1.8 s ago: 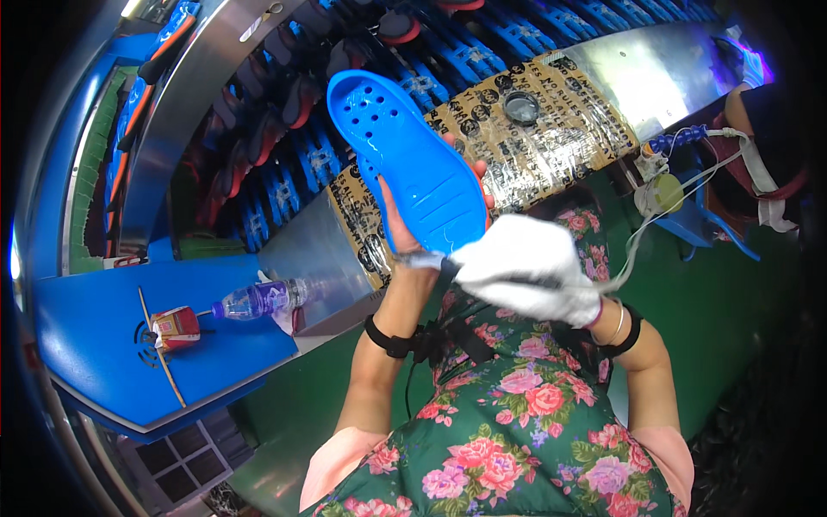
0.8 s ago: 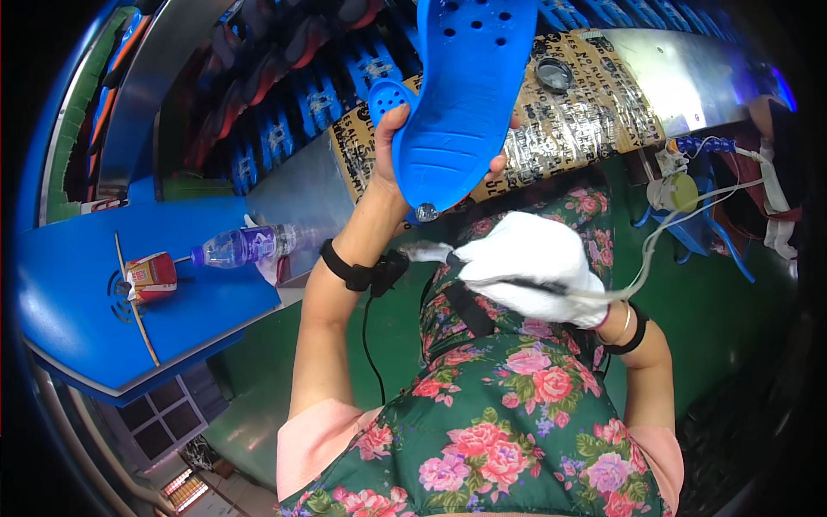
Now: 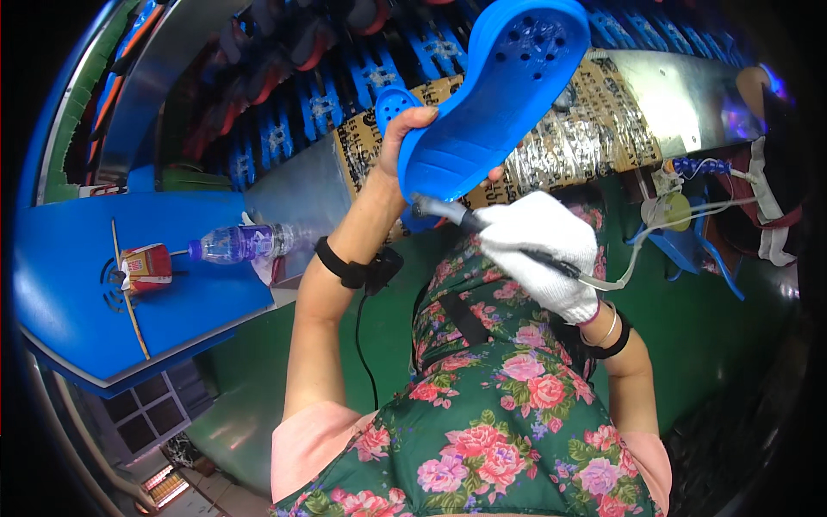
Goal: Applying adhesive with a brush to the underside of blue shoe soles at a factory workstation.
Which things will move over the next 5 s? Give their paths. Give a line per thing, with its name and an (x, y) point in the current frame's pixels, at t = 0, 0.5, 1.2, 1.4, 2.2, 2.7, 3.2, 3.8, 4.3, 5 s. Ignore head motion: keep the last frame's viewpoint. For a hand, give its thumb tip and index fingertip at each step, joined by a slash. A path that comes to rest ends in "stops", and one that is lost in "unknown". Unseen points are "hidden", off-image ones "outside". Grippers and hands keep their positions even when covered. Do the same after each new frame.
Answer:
adhesive brush with feed tube: (476, 222) (541, 106) (526, 157) (528, 168) (541, 171) (490, 192) (512, 252) (552, 210) (575, 178) (623, 178)
blue shoe sole: (488, 110) (476, 138) hidden hidden hidden hidden hidden hidden hidden hidden
blue shoe sole: (394, 107) (394, 107) (394, 107) (394, 107) (415, 158) (436, 158) (519, 162) (513, 166) (495, 160) outside
left hand: (424, 102)/(500, 102) (437, 135)/(499, 138) unknown
right hand: (489, 250)/(485, 236) (539, 137)/(538, 124) (539, 169)/(538, 150) (536, 176)/(537, 160) (550, 181)/(549, 163) (504, 215)/(503, 198) (524, 286)/(522, 279) (567, 222)/(563, 198) (594, 207)/(598, 195) (633, 195)/(640, 183)

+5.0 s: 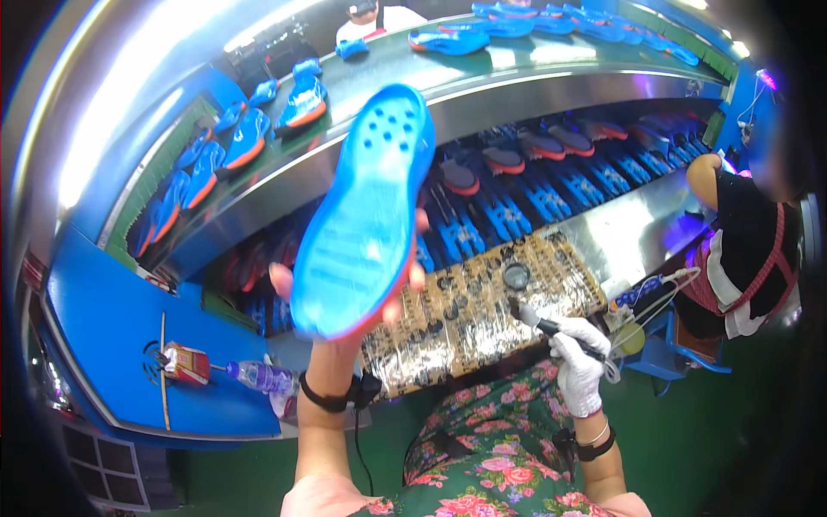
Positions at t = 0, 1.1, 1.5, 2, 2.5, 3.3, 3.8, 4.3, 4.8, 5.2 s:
adhesive brush with feed tube: (549, 328) (523, 331) (533, 334) (549, 328) (548, 322) (497, 313) (478, 358) (494, 340) (473, 369) (478, 379)
blue shoe sole: (364, 213) (357, 77) (357, 77) (357, 77) (357, 77) hidden hidden hidden hidden hidden
blue shoe sole: (450, 41) (450, 41) (452, 41) (415, 105) (497, 331) (485, 354) (474, 341) (466, 333) (454, 311) (458, 301)
left hand: (270, 266)/(387, 196) (448, 73)/(429, 28) (447, 61)/(431, 38) (372, 133)/(358, 109) (478, 325)/(502, 313) (444, 333)/(488, 320) (428, 332)/(471, 318) (411, 311)/(471, 306) (405, 299)/(476, 303) (400, 282)/(473, 286)
right hand: (559, 338)/(562, 328) (526, 340)/(526, 329) (535, 343)/(536, 333) (552, 340)/(553, 328) (553, 339)/(556, 320) (500, 351)/(494, 334) (492, 377)/(487, 363) (497, 372)/(495, 360) (483, 391)/(480, 382) (491, 390)/(491, 380)

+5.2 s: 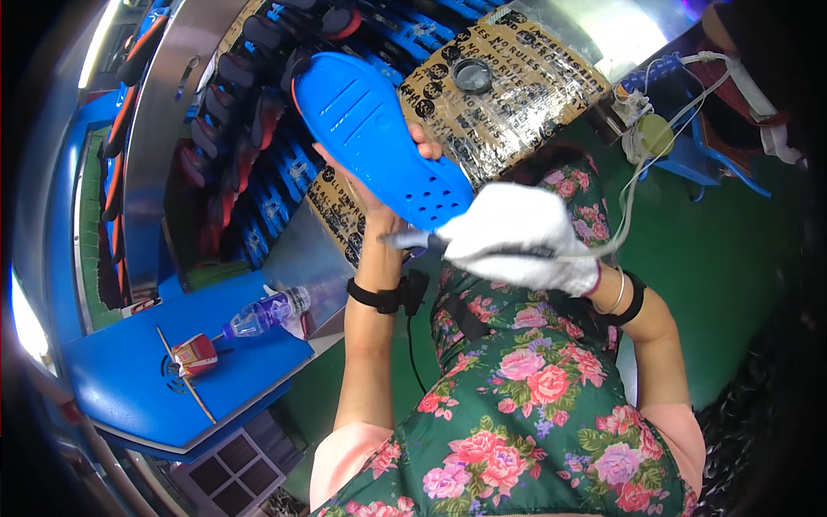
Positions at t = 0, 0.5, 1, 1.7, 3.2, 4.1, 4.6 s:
adhesive brush with feed tube: (439, 242) (438, 222) (447, 212) (463, 176) (418, 210) (426, 256) (439, 222)
blue shoe sole: (380, 142) (413, 127) (445, 135) (433, 212) (392, 148) (384, 137) (412, 129)
left hand: (308, 155)/(397, 113) (326, 104)/(436, 89) (388, 94)/(448, 103) (383, 216)/(442, 186) (354, 179)/(418, 119) (329, 167)/(416, 113) (338, 148)/(428, 117)
right hand: (466, 250)/(456, 240) (462, 254)/(444, 250) (465, 231)/(456, 224) (477, 178)/(470, 161) (448, 234)/(430, 222) (450, 268)/(435, 260) (465, 241)/(458, 234)

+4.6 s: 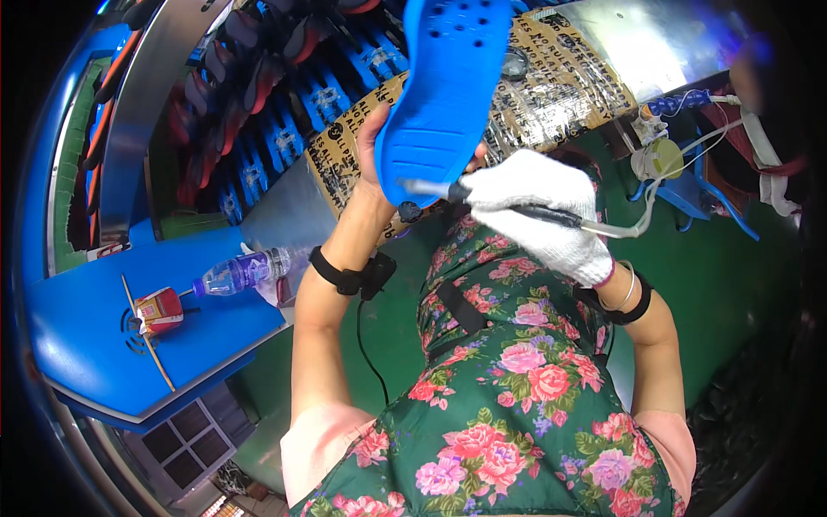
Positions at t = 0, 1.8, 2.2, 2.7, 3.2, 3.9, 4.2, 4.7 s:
adhesive brush with feed tube: (463, 193) (596, 98) (516, 125) (518, 113) (531, 115) (521, 129) (536, 139) (565, 130)
blue shoe sole: (442, 97) (308, 12) hidden hidden hidden hidden hidden hidden
left hand: (364, 97)/(461, 89) (155, 103)/outside unknown
right hand: (486, 217)/(482, 208) (605, 119)/(610, 99) (528, 131)/(525, 112) (527, 119)/(525, 103) (539, 121)/(537, 110) (531, 137)/(528, 124) (545, 145)/(543, 129) (579, 139)/(576, 120)

